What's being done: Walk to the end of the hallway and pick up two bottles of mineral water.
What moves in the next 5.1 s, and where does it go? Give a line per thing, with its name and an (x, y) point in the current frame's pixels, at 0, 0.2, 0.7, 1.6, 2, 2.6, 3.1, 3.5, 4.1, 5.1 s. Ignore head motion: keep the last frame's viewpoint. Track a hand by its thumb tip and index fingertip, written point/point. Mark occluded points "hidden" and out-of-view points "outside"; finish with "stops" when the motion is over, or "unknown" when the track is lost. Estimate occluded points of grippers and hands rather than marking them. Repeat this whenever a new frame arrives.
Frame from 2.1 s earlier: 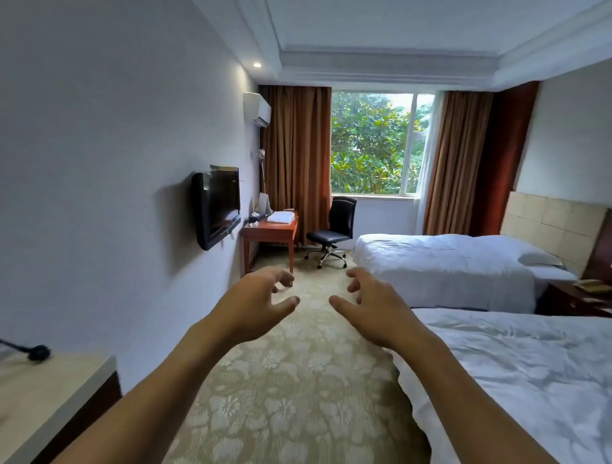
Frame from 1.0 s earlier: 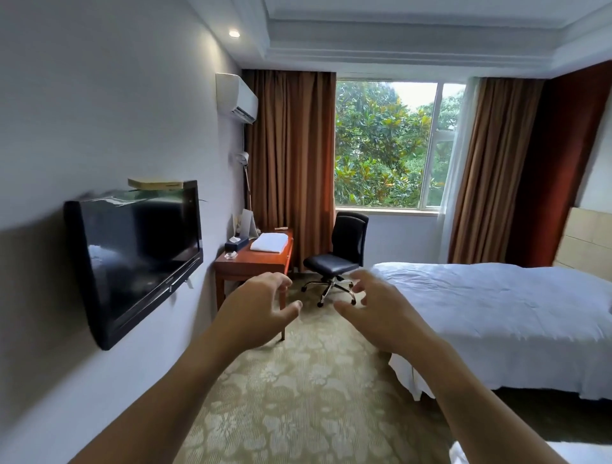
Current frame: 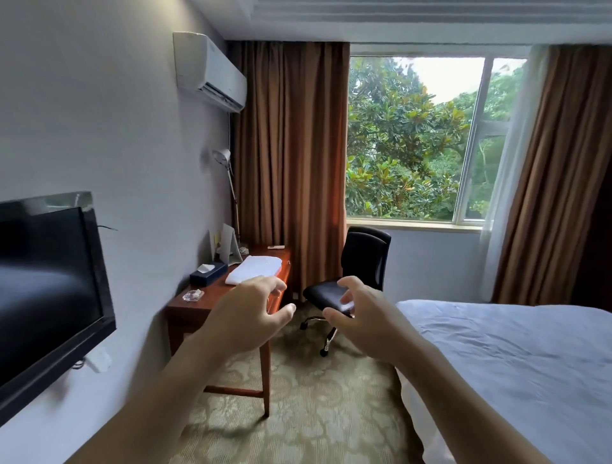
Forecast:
left hand: (294, 298)/(287, 279) (284, 258)/(277, 246) (154, 261)/(143, 256) unknown
right hand: (321, 300)/(333, 270) (304, 256)/(314, 236) (173, 250)/(175, 243) unknown

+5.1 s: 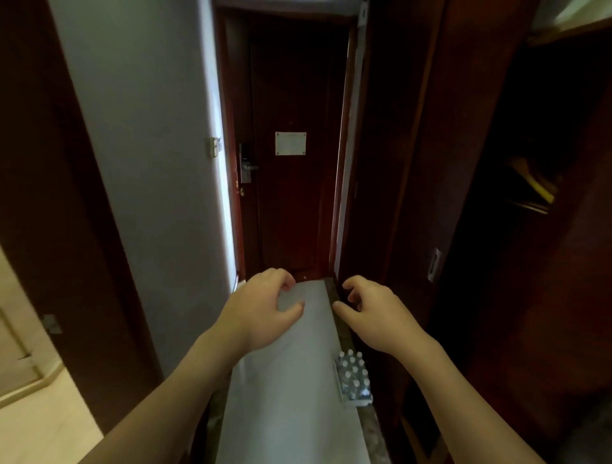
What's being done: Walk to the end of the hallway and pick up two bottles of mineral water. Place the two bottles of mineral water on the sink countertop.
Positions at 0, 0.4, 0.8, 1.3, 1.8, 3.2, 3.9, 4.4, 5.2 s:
clear water bottle with white cap: hidden hidden hidden (342, 278) (347, 365) (376, 247) (407, 168) (481, 256) hidden
clear water bottle with white cap: hidden hidden hidden (351, 351) (351, 351) (387, 239) (418, 173) (464, 272) hidden
left hand: (304, 297)/(298, 278) (314, 224)/(310, 214) (331, 221)/(329, 219) (352, 267)/(352, 266) (351, 364)/(351, 359) (388, 240)/(386, 244) (444, 142)/(435, 147) (520, 222)/(506, 228) unknown
right hand: (331, 301)/(340, 280) (330, 222)/(333, 213) (334, 222)/(340, 221) (358, 264)/(360, 266) (357, 366)/(363, 369) (401, 238)/(403, 248) (464, 143)/(461, 156) (592, 248)/(569, 271) unknown

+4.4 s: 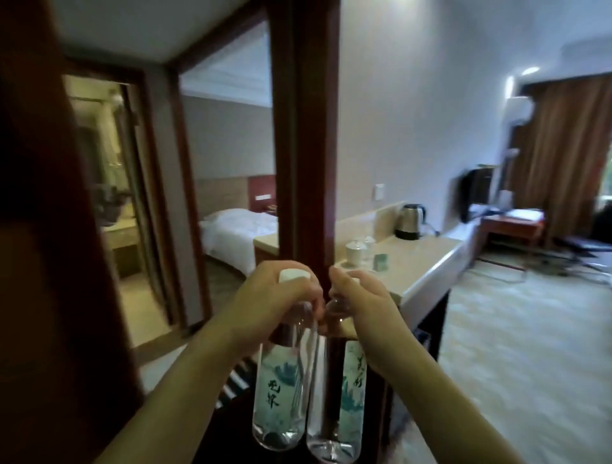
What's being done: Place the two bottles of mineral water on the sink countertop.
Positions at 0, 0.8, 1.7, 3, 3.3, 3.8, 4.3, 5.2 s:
clear water bottle with white cap: (285, 364) (460, 254) (441, 220) (410, 240) (399, 236) (385, 234) (379, 230) (394, 220)
clear water bottle with white cap: (339, 375) (488, 252) (456, 219) (419, 232) (409, 230) (396, 229) (388, 227) (399, 217)
left hand: (321, 290)/(319, 306) (480, 238)/(481, 236) (445, 212)/(444, 215) (419, 249)/(407, 244) (406, 245)/(397, 240) (392, 243)/(383, 240) (387, 237)/(379, 236) (397, 232)/(393, 232)
right hand: (330, 270)/(328, 294) (482, 235)/(486, 239) (441, 214)/(444, 214) (418, 248)/(412, 241) (408, 246)/(402, 242) (394, 243)/(390, 237) (387, 241)/(384, 237) (398, 226)/(396, 227)

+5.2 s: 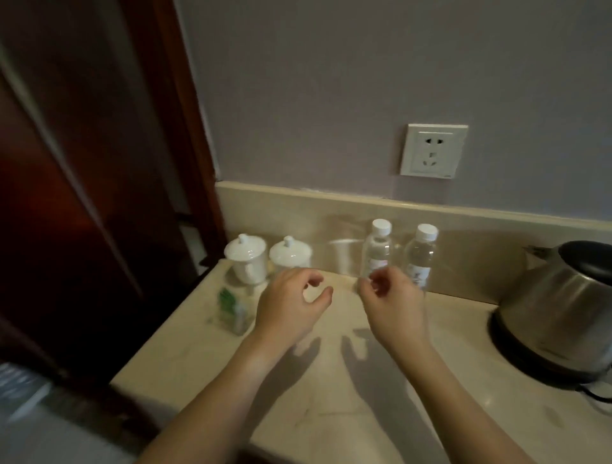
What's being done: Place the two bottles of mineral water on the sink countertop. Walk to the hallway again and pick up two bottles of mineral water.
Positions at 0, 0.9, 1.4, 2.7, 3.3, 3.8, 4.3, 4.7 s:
left hand: (329, 290)/(321, 282) outside outside outside outside outside outside outside
right hand: (363, 280)/(369, 278) outside outside outside outside/(2, 378) outside outside outside

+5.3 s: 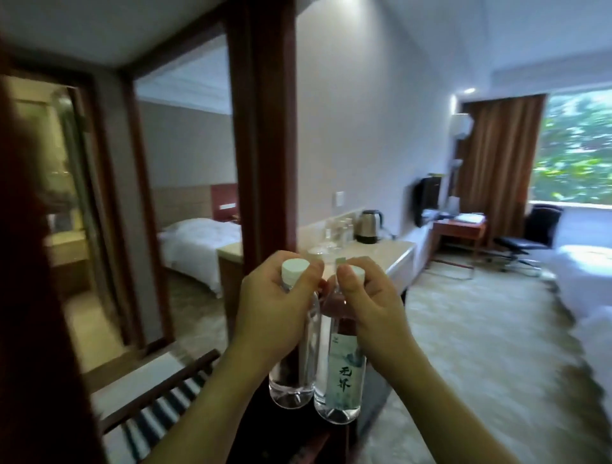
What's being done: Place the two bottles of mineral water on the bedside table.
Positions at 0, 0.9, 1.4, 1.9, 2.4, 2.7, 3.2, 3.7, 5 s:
clear water bottle with white cap: (294, 337) (465, 239) (500, 230) (514, 214) (518, 200) (531, 197) (543, 192) (558, 189) outside
clear water bottle with white cap: (342, 346) (488, 243) (520, 234) (539, 214) (537, 198) (548, 197) (562, 192) (571, 191) outside
left hand: (328, 260)/(328, 273) (483, 215)/(481, 216) (517, 209)/(517, 211) (522, 199)/(523, 201) (526, 188)/(528, 189) (539, 186)/(540, 187) (549, 181)/(550, 182) (567, 182)/(566, 182) outside
right hand: (350, 265)/(342, 276) (494, 211)/(490, 219) (527, 205)/(523, 211) (542, 193)/(538, 200) (539, 182)/(537, 186) (551, 183)/(549, 187) (564, 179)/(562, 182) (575, 180)/(575, 183) outside

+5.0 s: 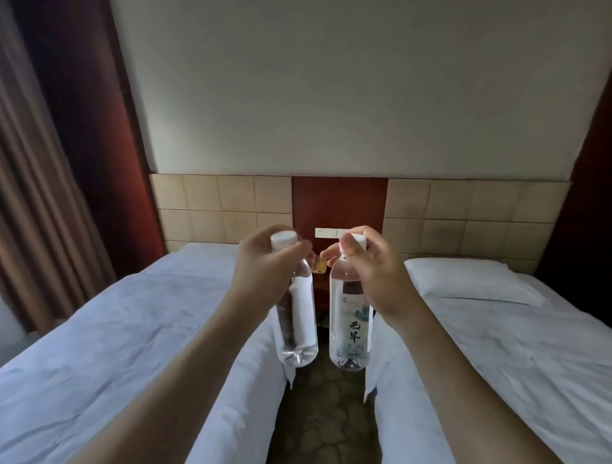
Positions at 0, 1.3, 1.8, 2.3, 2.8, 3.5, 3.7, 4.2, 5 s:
clear water bottle with white cap: (293, 301) (326, 191) (336, 193) (337, 248) (338, 262) (341, 259) stops
clear water bottle with white cap: (351, 303) (343, 194) (345, 196) (346, 248) (345, 263) (348, 259) stops
left hand: (305, 242)/(306, 243) (332, 181)/(331, 182) (343, 187)/(341, 187) (341, 242)/(340, 241) (342, 256)/(340, 255) (344, 267)/(339, 262) stops
right hand: (339, 230)/(332, 241) (341, 179)/(340, 183) (344, 187)/(345, 189) (346, 241)/(345, 241) (344, 256)/(344, 254) (345, 268)/(347, 260) stops

